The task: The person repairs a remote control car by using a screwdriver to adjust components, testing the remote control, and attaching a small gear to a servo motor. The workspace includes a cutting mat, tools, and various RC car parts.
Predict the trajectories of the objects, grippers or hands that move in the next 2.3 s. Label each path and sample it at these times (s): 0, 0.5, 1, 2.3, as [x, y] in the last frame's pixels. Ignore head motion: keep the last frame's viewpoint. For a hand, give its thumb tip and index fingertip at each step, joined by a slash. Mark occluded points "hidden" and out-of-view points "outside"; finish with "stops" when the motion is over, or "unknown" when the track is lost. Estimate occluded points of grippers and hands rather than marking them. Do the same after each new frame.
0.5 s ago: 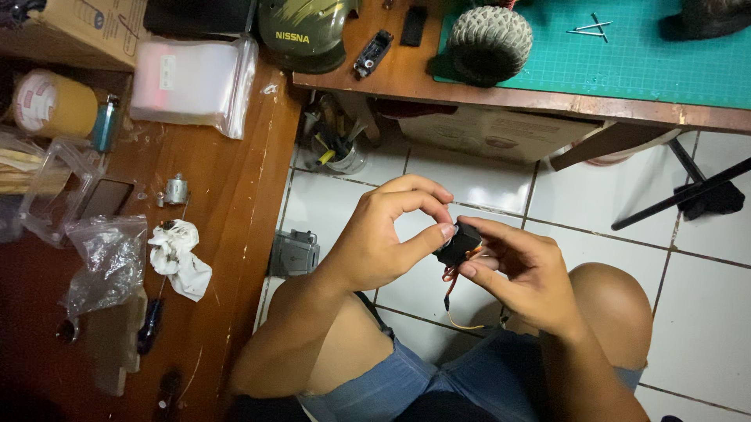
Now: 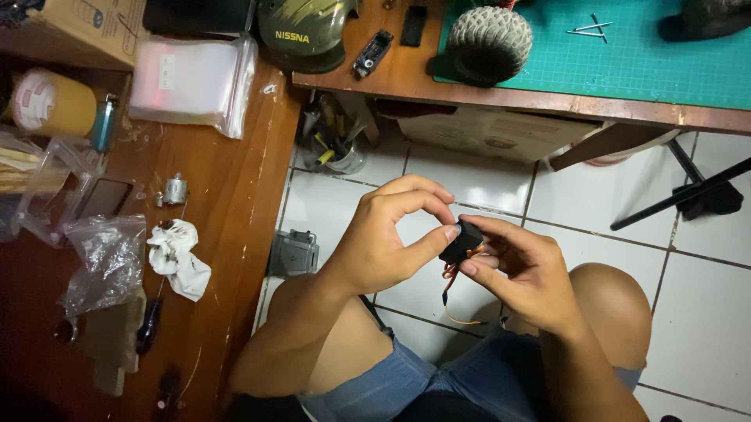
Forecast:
black servo motor with orange wires: [461, 243] [464, 238] [465, 237] [581, 211]
small metal gear: hidden [460, 225] [462, 215] [536, 112]
left hand: [450, 233]/[448, 223] [450, 227]/[449, 211] [456, 224]/[454, 210] [534, 124]/[532, 104]
right hand: [468, 265]/[464, 219] [472, 262]/[472, 217] [470, 263]/[468, 216] [586, 241]/[597, 196]

